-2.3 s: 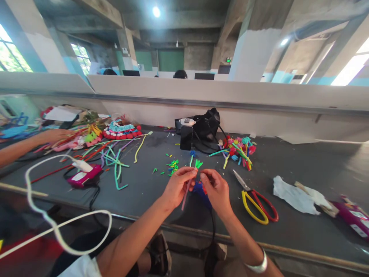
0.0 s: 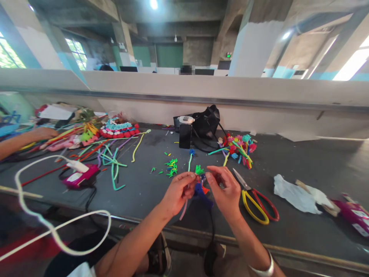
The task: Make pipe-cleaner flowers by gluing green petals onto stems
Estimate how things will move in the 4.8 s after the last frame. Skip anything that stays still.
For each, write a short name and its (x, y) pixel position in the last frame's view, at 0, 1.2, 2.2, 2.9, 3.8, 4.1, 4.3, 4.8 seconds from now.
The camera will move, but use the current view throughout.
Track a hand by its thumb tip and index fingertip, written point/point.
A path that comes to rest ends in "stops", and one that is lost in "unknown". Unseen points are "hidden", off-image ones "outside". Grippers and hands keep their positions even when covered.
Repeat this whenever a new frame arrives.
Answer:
pink pipe-cleaner stem with green petals: (190, 189) (189, 190) (188, 191) (182, 164) (186, 171) (186, 172) stops
left hand: (197, 176)/(198, 180) (199, 179)/(198, 184) (196, 178)/(198, 184) (186, 157)/(185, 161) (191, 162)/(192, 167) stops
right hand: (209, 174)/(208, 170) (204, 175)/(202, 179) (206, 175)/(203, 174) (210, 174)/(206, 174) (205, 166)/(204, 173) (211, 166)/(208, 179) (207, 168)/(205, 169) (203, 168)/(203, 176)

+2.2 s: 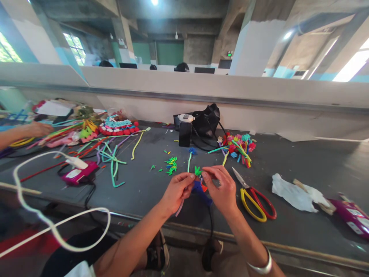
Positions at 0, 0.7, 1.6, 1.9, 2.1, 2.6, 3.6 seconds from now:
pink pipe-cleaner stem with green petals: (188, 189) (182, 162) (185, 168) (185, 170) stops
left hand: (196, 176)/(198, 181) (185, 155)/(185, 159) (191, 160)/(192, 165) stops
right hand: (206, 173)/(203, 171) (210, 172)/(206, 172) (205, 165)/(204, 171) (211, 164)/(208, 177) (207, 166)/(205, 167) (203, 166)/(203, 174) (214, 164)/(213, 177)

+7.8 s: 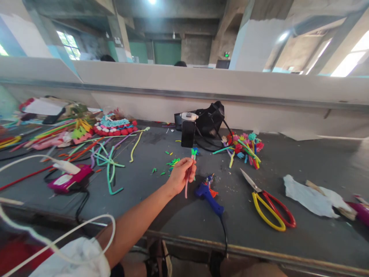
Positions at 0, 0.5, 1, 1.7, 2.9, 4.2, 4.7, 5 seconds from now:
pink pipe-cleaner stem with green petals: (189, 172) (189, 172) (179, 162) (178, 164) (176, 161) (190, 173) (192, 176) (192, 176)
blue hot glue gun: (208, 195) (208, 195) (208, 195) (204, 196) (242, 176) (221, 175) (225, 175) (224, 175)
left hand: (195, 160)/(195, 163) (195, 160)/(194, 163) (183, 152)/(183, 154) (184, 153)/(183, 156) (180, 150)/(180, 152) (199, 162)/(196, 164) (201, 164)/(198, 167) (201, 164)/(199, 167)

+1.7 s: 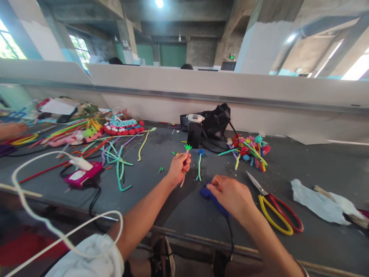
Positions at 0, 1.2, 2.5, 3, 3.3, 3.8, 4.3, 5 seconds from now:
pink pipe-cleaner stem with green petals: (185, 164) (183, 160) (197, 173) stops
blue hot glue gun: (211, 195) (249, 177) (229, 176) stops
left hand: (190, 153)/(189, 156) (187, 151)/(186, 153) (206, 162)/(203, 165) stops
right hand: (211, 185)/(213, 190) (240, 179)/(239, 178) (224, 181)/(219, 182) (225, 181)/(228, 194) stops

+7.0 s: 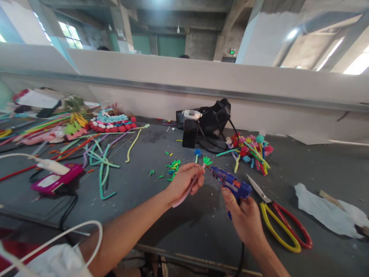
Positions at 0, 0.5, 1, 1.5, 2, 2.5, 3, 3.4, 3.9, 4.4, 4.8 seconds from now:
right hand: (224, 189)/(230, 208) (224, 190)/(232, 208) (223, 190)/(229, 207) (227, 190)/(220, 190) (224, 188)/(222, 197) (221, 188)/(226, 204) (220, 188)/(225, 204) (220, 189)/(222, 202) (224, 191)/(219, 192) (222, 191)/(218, 188) (221, 190)/(217, 193)

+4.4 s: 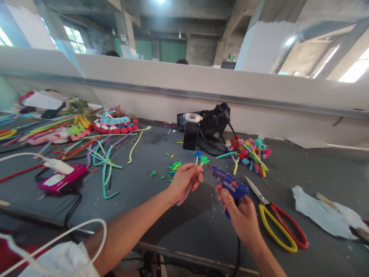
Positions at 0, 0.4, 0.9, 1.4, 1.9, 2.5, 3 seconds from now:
pink pipe-cleaner stem with green petals: (193, 181) (194, 183) (194, 182) (194, 181) (191, 177) (189, 168) (190, 170)
blue hot glue gun: (230, 185) (229, 184) (228, 184) (228, 185) (224, 186) (225, 190) (222, 198)
left hand: (202, 168)/(202, 172) (204, 169)/(204, 174) (204, 169)/(204, 174) (203, 168)/(204, 173) (199, 165)/(199, 169) (195, 160)/(195, 163) (197, 162)/(195, 166)
right hand: (222, 191)/(218, 189) (221, 190)/(217, 193) (221, 190)/(225, 204) (221, 190)/(225, 204) (216, 192)/(220, 195) (218, 197)/(227, 193) (218, 202)/(225, 205)

